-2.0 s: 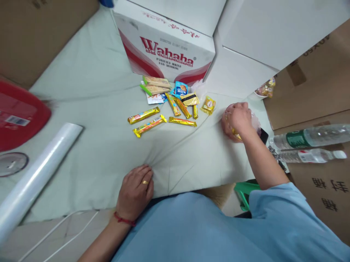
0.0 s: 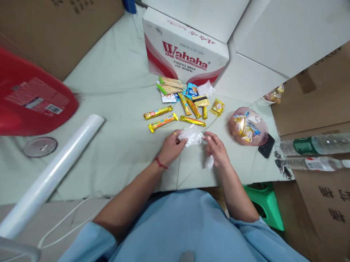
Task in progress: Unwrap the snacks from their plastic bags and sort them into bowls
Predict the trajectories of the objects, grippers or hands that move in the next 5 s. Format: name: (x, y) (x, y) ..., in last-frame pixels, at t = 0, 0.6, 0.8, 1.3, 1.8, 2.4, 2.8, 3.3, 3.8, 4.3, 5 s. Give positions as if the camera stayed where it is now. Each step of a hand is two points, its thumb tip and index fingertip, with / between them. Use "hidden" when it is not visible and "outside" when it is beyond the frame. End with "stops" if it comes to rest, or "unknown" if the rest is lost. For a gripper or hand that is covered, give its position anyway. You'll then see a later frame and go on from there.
clear plastic wrap sheet: (193, 135) (210, 125) (200, 135) (194, 139) (195, 141) (198, 136) (198, 136) (195, 136) (192, 135) (189, 145) (196, 143)
left hand: (190, 139)/(187, 135) (191, 138)/(189, 132) (195, 144)/(193, 136) (193, 137)/(187, 144) (197, 146)/(194, 144) (191, 137)/(186, 139) (192, 140)/(187, 139) (190, 142)/(184, 139) (183, 130)/(177, 133) (185, 130)/(180, 134) (188, 133)/(183, 138)
right hand: (204, 139)/(204, 135) (216, 100)/(212, 106) (203, 116)/(202, 121) (198, 144)/(200, 138) (195, 143)/(195, 144) (209, 139)/(209, 142) (211, 138)/(212, 142) (206, 138)/(206, 137) (206, 154)/(204, 153) (211, 139)/(210, 138) (220, 136)/(222, 138)

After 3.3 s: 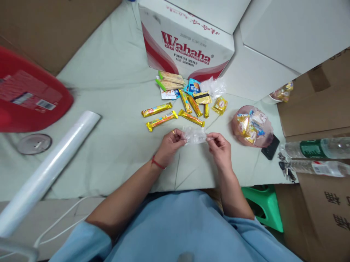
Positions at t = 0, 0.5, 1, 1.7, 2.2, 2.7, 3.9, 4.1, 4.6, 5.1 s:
clear plastic wrap sheet: (195, 135) (192, 135) (189, 145) (196, 144) (206, 150) (208, 149) (211, 156) (212, 150) (197, 148) (194, 139)
left hand: (189, 142)/(183, 139) (182, 130)/(176, 132) (184, 129)/(180, 133) (187, 133)/(183, 138) (193, 140)/(191, 145) (194, 145)/(190, 147) (199, 138)/(192, 142) (202, 145)/(197, 147) (185, 142)/(177, 142) (187, 143)/(185, 146)
right hand: (206, 138)/(206, 137) (206, 155)/(203, 154) (212, 140)/(211, 138) (222, 136)/(224, 139) (238, 136)/(238, 135) (234, 146)/(232, 144) (252, 148)/(249, 145) (232, 151)/(223, 164) (203, 166)/(207, 166) (188, 156)/(192, 143)

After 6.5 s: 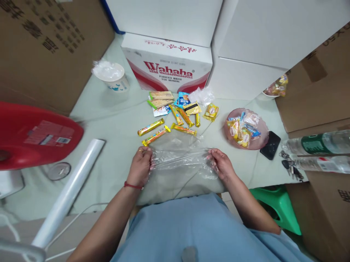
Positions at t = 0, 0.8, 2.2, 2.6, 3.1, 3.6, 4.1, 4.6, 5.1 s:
clear plastic wrap sheet: (180, 160) (183, 169) (180, 165) (178, 173) (178, 169) (179, 167) (182, 158) (177, 154) (178, 156)
small yellow snack packet: (211, 111) (211, 111) (202, 138) (181, 155) (175, 161) (181, 161) (181, 161) (177, 160) (185, 161)
left hand: (155, 147)/(150, 151) (162, 165)/(164, 155) (165, 168)/(158, 151) (165, 167)/(158, 151) (165, 169)/(157, 150) (151, 189)/(159, 183) (156, 154)/(155, 160) (154, 174)/(160, 167) (174, 170)/(182, 161)
right hand: (210, 150)/(209, 153) (208, 167)/(208, 169) (202, 131)/(200, 130) (180, 160)/(180, 146) (181, 166)/(172, 158) (204, 187)/(198, 184) (208, 148)/(204, 144) (183, 159)/(178, 157) (180, 144)/(178, 142)

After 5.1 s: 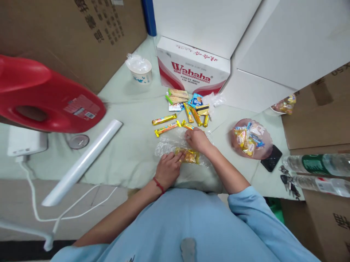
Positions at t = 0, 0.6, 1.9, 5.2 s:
small yellow snack packet: (189, 156) (184, 152) (178, 151) hidden
white paper cup with blue print: (142, 73) (142, 73) (142, 73) (157, 137)
wad of crumpled white plastic: (137, 63) (137, 63) (137, 63) (148, 136)
pink bowl of snacks: (251, 139) (251, 139) (251, 139) (279, 114)
left hand: (178, 162)/(186, 156) (151, 148)/(149, 144) (178, 169)/(186, 161) (147, 155)/(145, 154)
right hand: (188, 139)/(186, 138) (184, 163)/(175, 154) (180, 148)/(179, 150) (272, 121)/(273, 122)

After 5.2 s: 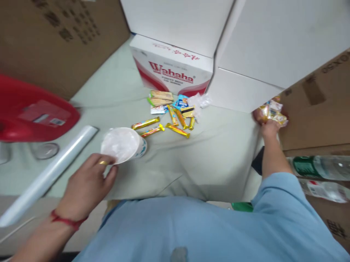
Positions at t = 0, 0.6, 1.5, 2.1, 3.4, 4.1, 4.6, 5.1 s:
white paper cup with blue print: (126, 146) (164, 155) (177, 155) (181, 162) (270, 110) (266, 107) (280, 105) hidden
wad of crumpled white plastic: (119, 144) (163, 154) (204, 132) (211, 114) stops
pink bowl of snacks: (270, 115) (254, 136) (254, 136) (254, 136) (255, 132) stops
left hand: (116, 165)/(115, 164) (150, 169)/(153, 173) (157, 170)/(164, 172) (166, 176)/(171, 178) (152, 176)/(157, 171) (133, 177)/(136, 170) unknown
right hand: (263, 122)/(265, 124) (227, 151)/(227, 142) (200, 141)/(205, 127) (195, 172)/(191, 159) (250, 141)/(251, 140) (259, 107)/(262, 107) (291, 104)/(290, 102) (284, 99)/(284, 98)

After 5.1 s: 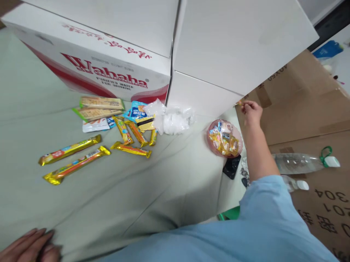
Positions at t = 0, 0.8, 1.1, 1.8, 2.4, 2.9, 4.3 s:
clear plastic wrap piece: hidden hidden hidden (192, 136) (143, 195) (141, 184) (127, 199)
right hand: (244, 105)/(244, 103) (219, 150)/(219, 145) (199, 124)/(200, 118) (192, 140)/(192, 136) (143, 206)/(150, 204) (155, 185)/(162, 182) (135, 207)/(142, 202)

